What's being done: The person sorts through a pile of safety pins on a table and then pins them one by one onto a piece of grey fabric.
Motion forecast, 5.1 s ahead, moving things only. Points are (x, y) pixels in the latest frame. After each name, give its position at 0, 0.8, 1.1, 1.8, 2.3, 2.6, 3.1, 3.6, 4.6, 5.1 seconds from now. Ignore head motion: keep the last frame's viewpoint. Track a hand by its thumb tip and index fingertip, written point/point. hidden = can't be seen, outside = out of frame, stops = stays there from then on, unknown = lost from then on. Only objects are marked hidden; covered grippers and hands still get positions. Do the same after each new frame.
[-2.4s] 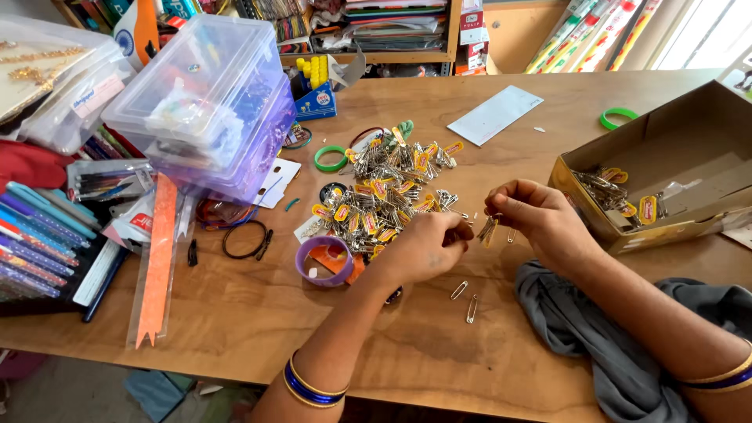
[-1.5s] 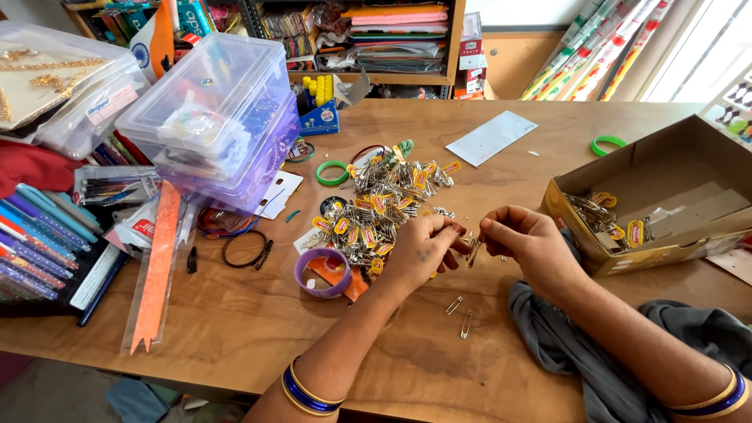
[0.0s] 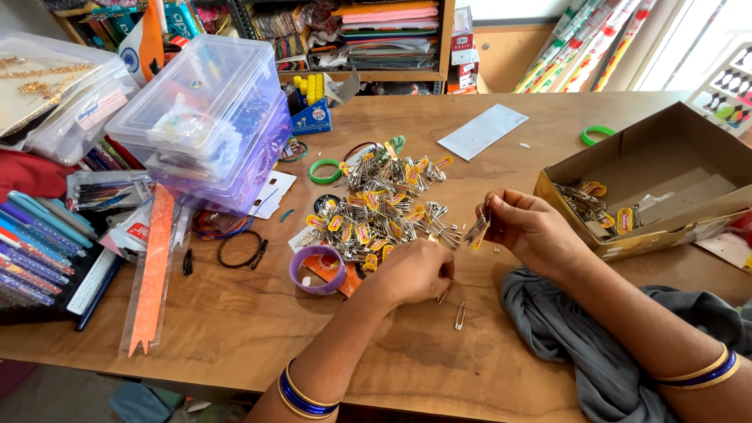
bunch of safety pins with yellow tag: (478, 229) (477, 235) (479, 236) (487, 238) (488, 237) (490, 240) (482, 246) (476, 248) (468, 245) (468, 244)
single silver safety pin: (442, 295) hidden hidden hidden (432, 282) stops
single silver safety pin: (459, 315) (459, 315) (459, 315) (459, 315) (459, 315) (459, 318) (450, 265) (442, 214) (452, 226) (459, 228)
left hand: (444, 281)/(444, 279) (439, 286)/(449, 281) (437, 278)/(444, 279) (441, 280)/(443, 276) (434, 264)/(444, 255) (456, 323)/(472, 317) (462, 266)/(464, 263) (449, 233)/(449, 235) (449, 223)/(444, 222) (457, 229)/(449, 229)
right hand: (500, 198)/(489, 204) (492, 206)/(486, 215) (493, 203)/(486, 212) (494, 206)/(484, 211) (497, 202)/(488, 208) (497, 204)/(488, 208) (487, 213)/(481, 218) (482, 215)/(476, 221) stops

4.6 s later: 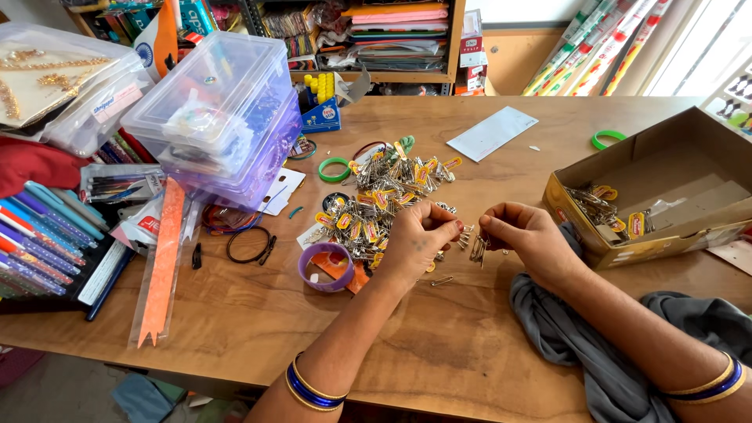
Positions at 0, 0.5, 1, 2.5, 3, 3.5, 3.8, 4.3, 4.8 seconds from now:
bunch of safety pins with yellow tag: (478, 246) (478, 245) (476, 241) (479, 251) (494, 226) (478, 245) (473, 255) (465, 277) (467, 268)
single silver safety pin: (442, 282) (442, 282) (442, 282) hidden (451, 213) hidden hidden hidden hidden
left hand: (460, 223)/(454, 223) (468, 229)/(459, 229) (468, 265)/(463, 255) (469, 247)/(462, 232) (450, 220)/(447, 211) (469, 238)/(478, 223) (474, 247)/(483, 240) (468, 265)/(470, 261) (473, 254)/(478, 257)
right hand: (487, 219)/(482, 225) (489, 216)/(483, 225) (492, 217)/(482, 221) (482, 223)/(476, 230) (512, 196)/(502, 203) (494, 215)/(480, 214) (488, 225)/(479, 228) (473, 246)/(468, 247) (476, 234)/(468, 240)

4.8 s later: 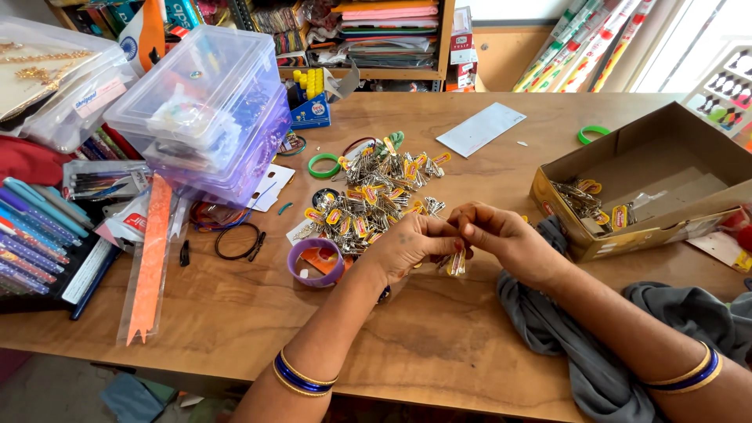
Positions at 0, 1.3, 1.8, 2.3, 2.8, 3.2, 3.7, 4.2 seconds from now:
bunch of safety pins with yellow tag: (455, 260) (457, 213) (459, 235) (449, 233) (438, 232) (436, 230) (449, 242) (452, 245)
left hand: (460, 247)/(466, 249) (439, 209)/(442, 200) (446, 223)/(446, 211) (435, 217)/(437, 217) (429, 216)/(432, 213) (424, 206)/(430, 207) (450, 215)/(464, 233) (453, 229)/(460, 235)
right hand: (463, 227)/(456, 233) (467, 225)/(456, 219) (464, 225)/(458, 220) (465, 220)/(465, 208) (451, 250)/(448, 229) (456, 237)/(452, 225) (465, 227)/(459, 219) (463, 230)/(457, 222)

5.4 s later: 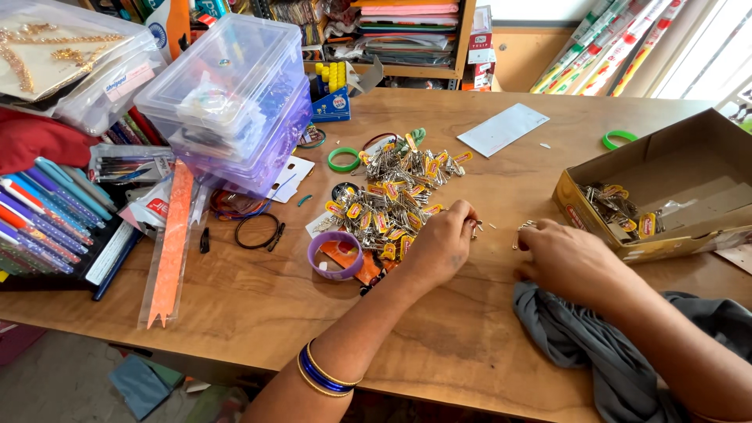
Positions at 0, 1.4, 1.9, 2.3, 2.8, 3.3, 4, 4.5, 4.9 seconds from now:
bunch of safety pins with yellow tag: (474, 227) (468, 251) (467, 246) (466, 245) (465, 243) (458, 250) (469, 247) (473, 254) (470, 254)
grey fabric: (617, 349) (623, 343) (621, 341) (625, 338) (624, 337) (627, 338) (626, 337) stops
left hand: (474, 222)/(471, 219) (485, 243)/(489, 249) (477, 226)/(480, 233) (459, 220)/(465, 215) (462, 213)/(466, 212) (463, 215)/(467, 217) (470, 215)/(475, 218) (478, 225)/(484, 229) (474, 230)/(481, 237)
right hand: (521, 272)/(526, 250) (494, 241)/(485, 230) (494, 233)/(494, 217) (472, 267)/(461, 258) (483, 241)/(480, 226) (474, 255)/(469, 241) (485, 243)/(481, 230) (482, 239)/(486, 219) (491, 226)/(494, 209)

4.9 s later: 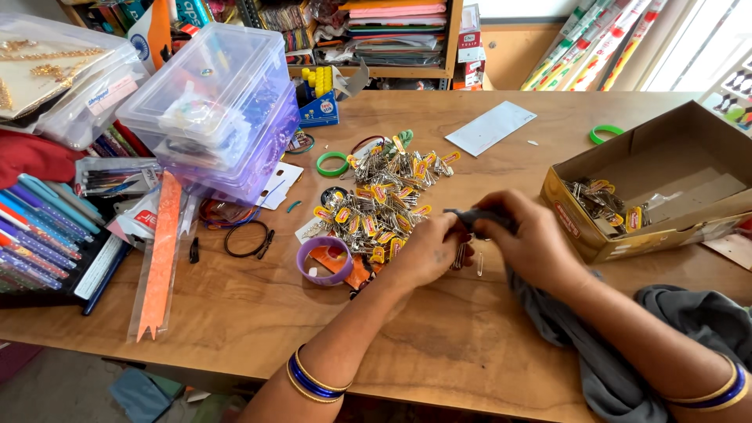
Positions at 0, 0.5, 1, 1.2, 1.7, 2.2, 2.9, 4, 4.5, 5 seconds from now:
bunch of safety pins with yellow tag: (459, 255) (452, 236) (454, 228) (454, 230) (454, 231) (455, 232) (456, 231) (448, 235) stops
single silver safety pin: (479, 263) (479, 263) (479, 263) (479, 263) (479, 263) (479, 263) (479, 263) hidden hidden (465, 227)
single silver safety pin: hidden hidden (493, 237) (489, 238) (485, 228) (480, 217) (472, 219) hidden hidden hidden
left hand: (462, 230)/(469, 237) (455, 216)/(461, 225) (449, 211)/(456, 214) (448, 212)/(455, 212) (453, 211)/(455, 211) (458, 217)/(460, 214) stops
right hand: (477, 226)/(479, 209) (490, 218)/(493, 220) (511, 247)/(521, 240) (496, 239)/(486, 232) (488, 226)/(476, 219) (491, 213)/(484, 212) (487, 218)/(482, 221) (482, 266)/(477, 262) (480, 273)/(478, 265) (478, 227)/(470, 220)

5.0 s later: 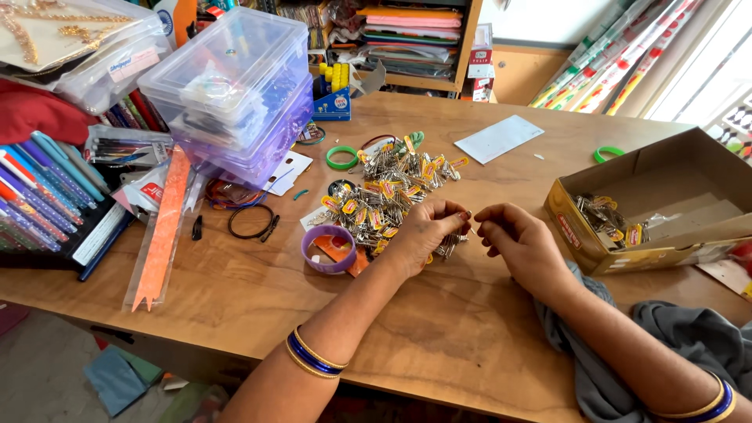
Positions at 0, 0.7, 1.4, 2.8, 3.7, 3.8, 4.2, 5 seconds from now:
bunch of safety pins with yellow tag: (454, 239) (453, 233) (458, 231) (472, 246) (482, 218) (523, 194) hidden hidden
small bunch of safety pins with yellow tag: (524, 235) (524, 235) (524, 235) (524, 235) (524, 235) (524, 235) (506, 239) (474, 246)
left hand: (465, 215)/(465, 216) (462, 213)/(463, 211) (464, 215)/(468, 213) (475, 229)/(483, 228) (474, 219)/(480, 219) (466, 210)/(466, 204) (427, 195)/(439, 190) (465, 220)/(466, 205)
right hand: (485, 227)/(478, 220) (484, 224)/(475, 220) (482, 225)/(478, 222) (481, 226)/(478, 211) (504, 210)/(500, 198) (542, 184)/(538, 174) (504, 215)/(492, 207) (483, 226)/(476, 225)

